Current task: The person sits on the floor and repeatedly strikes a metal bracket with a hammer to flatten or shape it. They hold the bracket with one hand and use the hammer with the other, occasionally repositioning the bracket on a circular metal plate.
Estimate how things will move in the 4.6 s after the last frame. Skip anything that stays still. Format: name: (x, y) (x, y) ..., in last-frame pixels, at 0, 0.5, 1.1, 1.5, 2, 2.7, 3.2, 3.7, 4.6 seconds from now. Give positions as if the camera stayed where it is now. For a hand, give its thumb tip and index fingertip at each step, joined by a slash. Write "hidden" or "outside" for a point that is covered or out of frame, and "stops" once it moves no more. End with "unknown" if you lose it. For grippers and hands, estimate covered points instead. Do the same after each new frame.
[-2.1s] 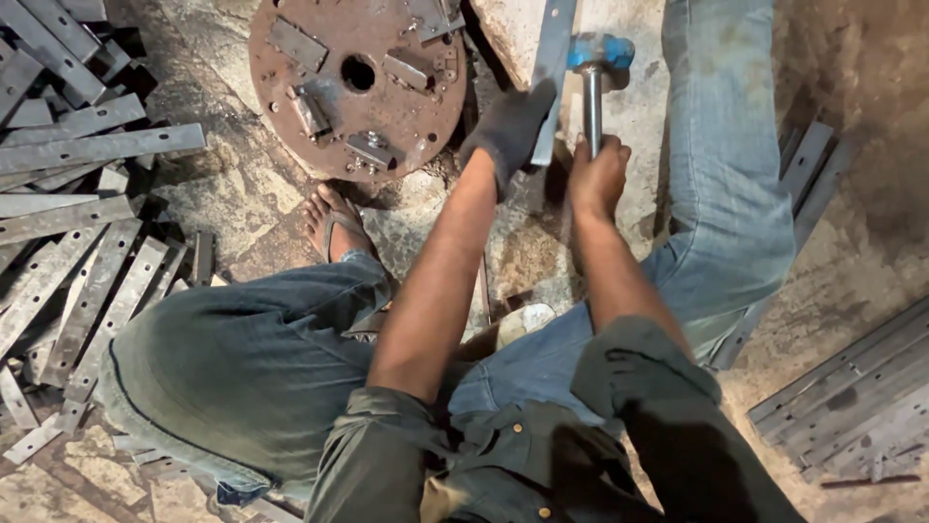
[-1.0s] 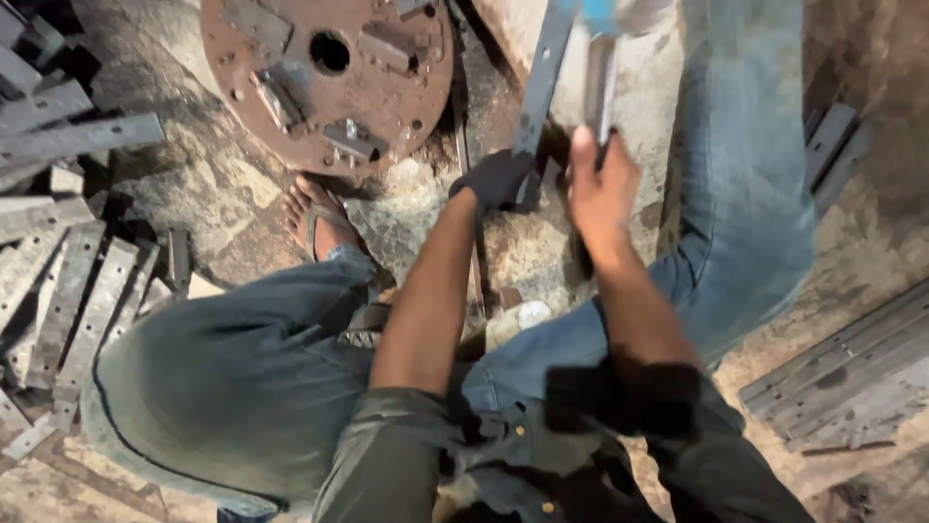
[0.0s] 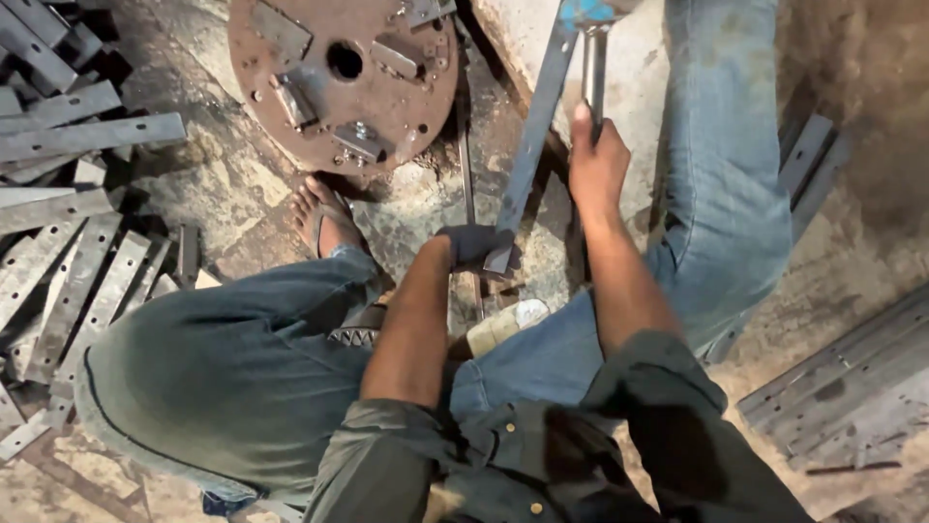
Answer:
blue-headed hammer: (592, 102) (596, 121) (582, 97) (581, 137) (591, 64) (592, 80) (600, 75) (566, 92) (583, 85)
flat metal strip with holes: (537, 123) (541, 111) outside outside outside outside outside (538, 93) (539, 118)
left hand: (513, 233)/(517, 254) (521, 212)/(526, 227) (565, 35)/(592, 56) (567, 47)/(597, 64) outside outside (523, 86)/(545, 116) (527, 181)/(539, 205) (532, 209)/(537, 236)
right hand: (578, 109)/(581, 134) (587, 121)/(590, 139) (561, 116)/(556, 113) outside (604, 75)/(597, 71) (573, 73)/(572, 81) (588, 82)/(581, 117) (567, 98)/(576, 113) (575, 90)/(587, 111)

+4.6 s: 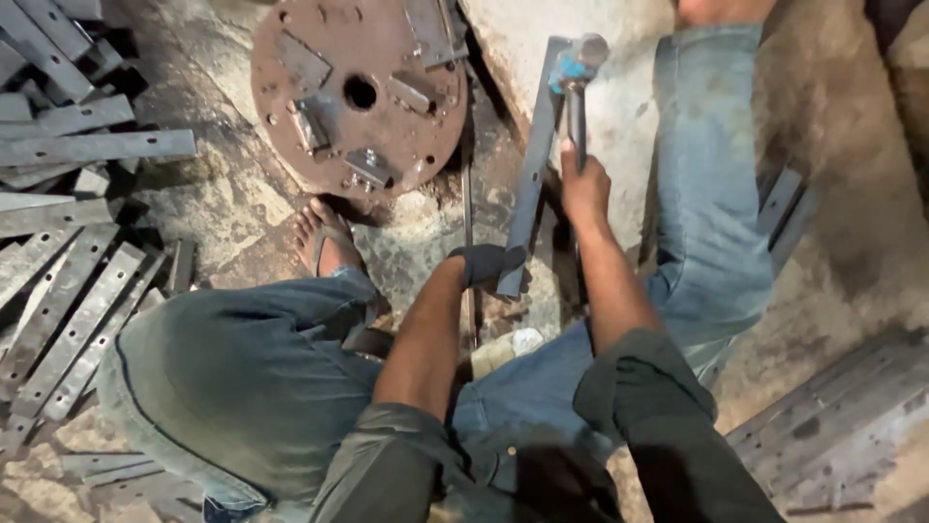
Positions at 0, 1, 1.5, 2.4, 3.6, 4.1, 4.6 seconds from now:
blue-headed hammer: (576, 138) (601, 174) (620, 175) (629, 169) (584, 132) hidden hidden
flat metal strip with holes: (534, 164) (588, 62) (564, 81) (559, 105) (561, 183) hidden hidden
left hand: (526, 248)/(530, 274) (572, 91)/(602, 122) (545, 189)/(539, 187) (549, 204)/(545, 225) (447, 263)/(452, 267) (309, 333)/(325, 326) (343, 261)/(364, 257)
right hand: (569, 143)/(579, 160) (586, 162)/(573, 166) (599, 173)/(584, 208) (611, 181)/(597, 186) (606, 141)/(608, 136) unknown

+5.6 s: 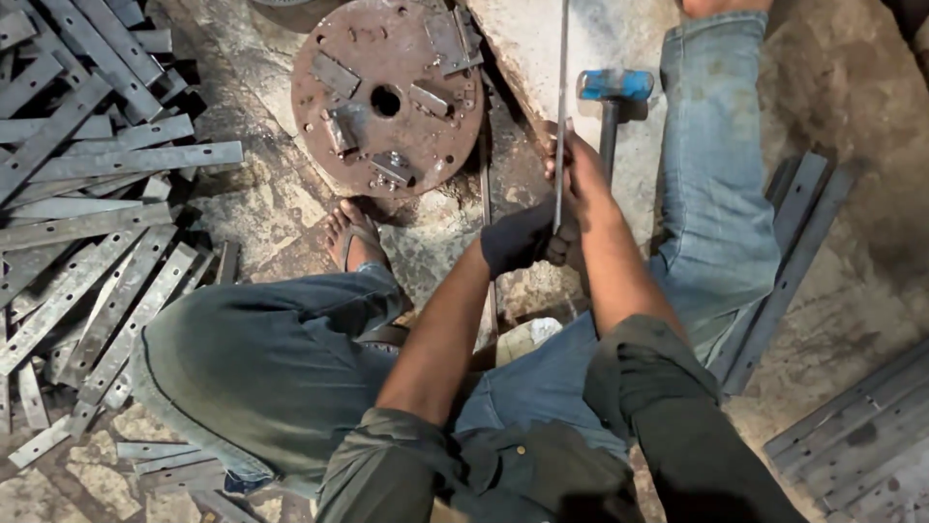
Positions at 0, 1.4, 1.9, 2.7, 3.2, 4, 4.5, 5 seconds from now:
flat metal strip with holes: (560, 109) (590, 113) (573, 127) (567, 137) (566, 139) (564, 140) (593, 143) (571, 144)
long narrow metal bar: (486, 203) (542, 145) (541, 144) (540, 162) (540, 167) (542, 164) (531, 159) (541, 165)
left hand: (556, 201)/(570, 225) (546, 159)/(541, 142) (538, 94)/(539, 84) (541, 103)/(542, 95) (540, 98)/(543, 89) (539, 98)/(539, 88) (525, 93)/(532, 80) (538, 101)/(542, 91)
right hand: (570, 125)/(545, 128) (582, 163)/(585, 150) (567, 169)/(571, 163) (563, 169)/(567, 162) (562, 170)/(566, 162) (564, 171)/(568, 160) (604, 155)/(569, 166) (569, 164)/(567, 166)

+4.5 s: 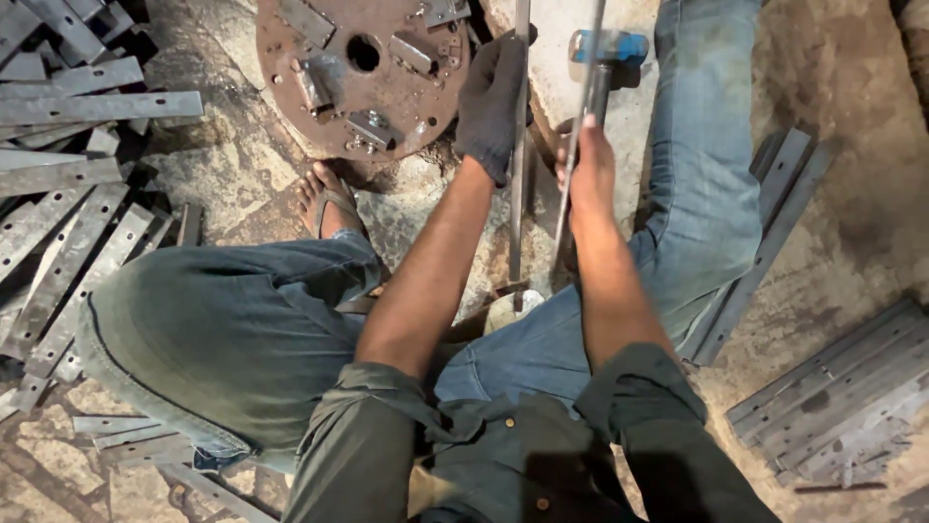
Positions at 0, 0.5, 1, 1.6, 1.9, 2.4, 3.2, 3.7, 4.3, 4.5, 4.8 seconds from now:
flat metal strip with holes: (584, 109) (561, 109) (560, 110) (559, 119) (564, 115) (559, 116) stops
long narrow metal bar: (520, 123) (529, 131) (533, 136) (532, 150) (535, 146) (536, 141) (536, 138) (533, 151) stops
left hand: (515, 50)/(522, 37) (528, 60)/(532, 51) (537, 65)/(540, 58) (538, 76)/(541, 67) (541, 73)/(544, 65) (539, 70)/(539, 60) (544, 70)/(545, 56) (542, 74)/(546, 69) (538, 71)/(544, 68) (539, 68)/(542, 65) (529, 72)/(527, 63)
right hand: (595, 122)/(558, 134) (558, 130)/(556, 133) (557, 128)/(556, 137) (559, 127)/(558, 133) (560, 126)/(559, 132) (558, 127)/(557, 131) (562, 126)/(561, 131) (563, 126)/(563, 127) (558, 125)/(558, 128) (563, 127)/(559, 130) (561, 134)/(566, 116)

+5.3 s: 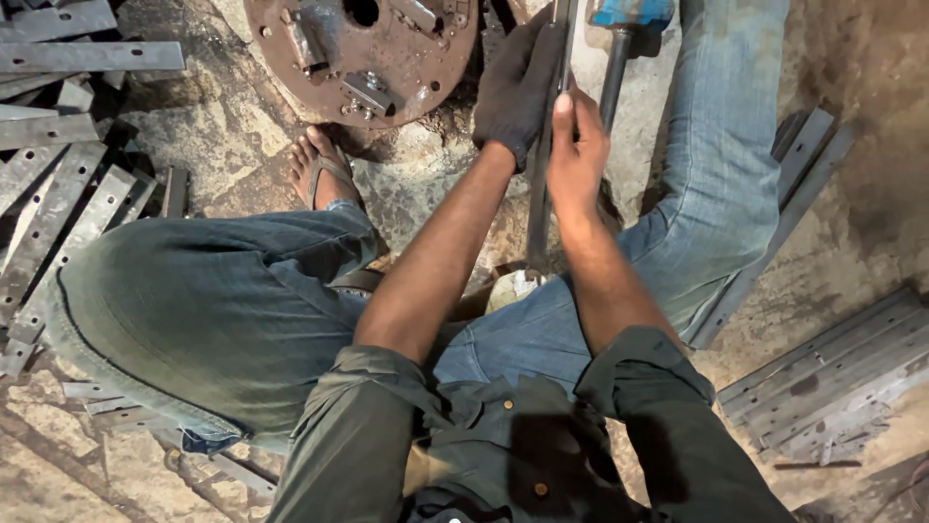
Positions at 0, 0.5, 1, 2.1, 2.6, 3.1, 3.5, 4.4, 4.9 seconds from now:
blue-headed hammer: (613, 80) (613, 80) (613, 80) (613, 80) (613, 80) (617, 97) (640, 48) (602, 71) (585, 81)
flat metal strip with holes: (565, 80) (571, 76) (567, 92) (555, 95) (547, 76) (566, 56) (564, 58) (555, 73) (554, 68)
long narrow metal bar: (546, 123) (551, 125) (548, 136) (482, 131) stops
left hand: (554, 33)/(545, 12) (559, 29)/(553, 14) (560, 29)/(550, 44) (488, 151)/(479, 155) (524, 165)/(546, 187) (548, 111)/(551, 143) (544, 125)/(548, 161) (533, 181)/(538, 215) (542, 134)/(545, 167)
right hand: (561, 102)/(565, 82) (566, 103)/(574, 76) (569, 103)/(577, 79) (542, 107)/(568, 83) (548, 96)/(573, 67) (609, 132)/(628, 135) (628, 86)/(618, 100) (589, 93)/(594, 113) (577, 90)/(585, 116)

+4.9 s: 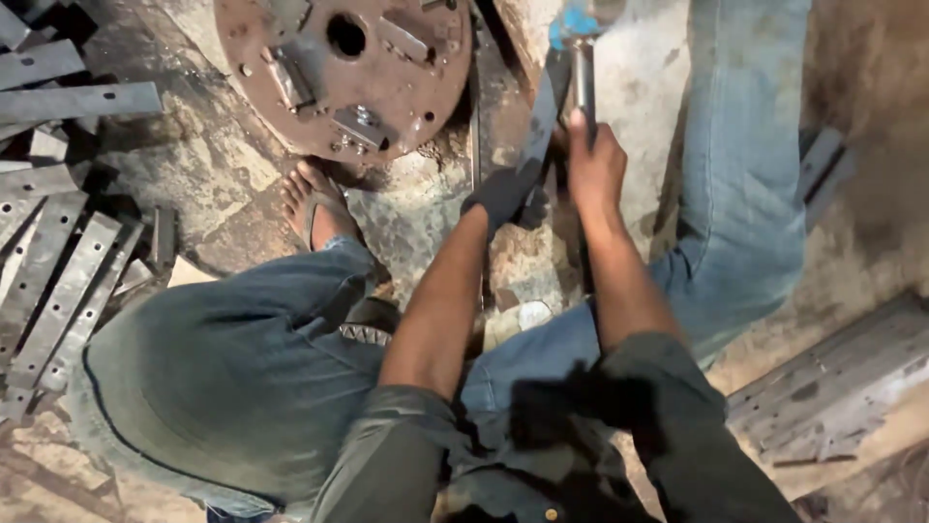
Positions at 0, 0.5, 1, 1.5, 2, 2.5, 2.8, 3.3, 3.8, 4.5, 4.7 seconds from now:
blue-headed hammer: (585, 113) (591, 108) (585, 102) (624, 119) (625, 111) (625, 111) (625, 111) (609, 113) (614, 124) (590, 116) (600, 108)
flat metal strip with holes: (549, 84) (555, 76) (546, 95) (571, 41) (650, 65) (649, 89) (595, 11) (596, 18) (569, 37) (554, 121) (551, 117)
left hand: (538, 154)/(543, 186) (541, 146)/(546, 183) (532, 192)/(531, 224) (549, 140)/(561, 168) (665, 132)/(650, 179) (543, 180)/(541, 200) (557, 117)/(568, 155) (575, 58)/(621, 103) (538, 129)/(530, 152) (535, 226)/(535, 241) (533, 227)/(529, 245)
right hand: (575, 113)/(583, 136) (577, 121)/(586, 136) (581, 103)/(589, 126) (607, 122)/(629, 137) (630, 88)/(656, 53) (665, 74)/(669, 70) (607, 92)/(615, 63) (592, 127)/(625, 117) (600, 132)/(616, 138) (589, 110)/(583, 130) (595, 107)/(582, 138)

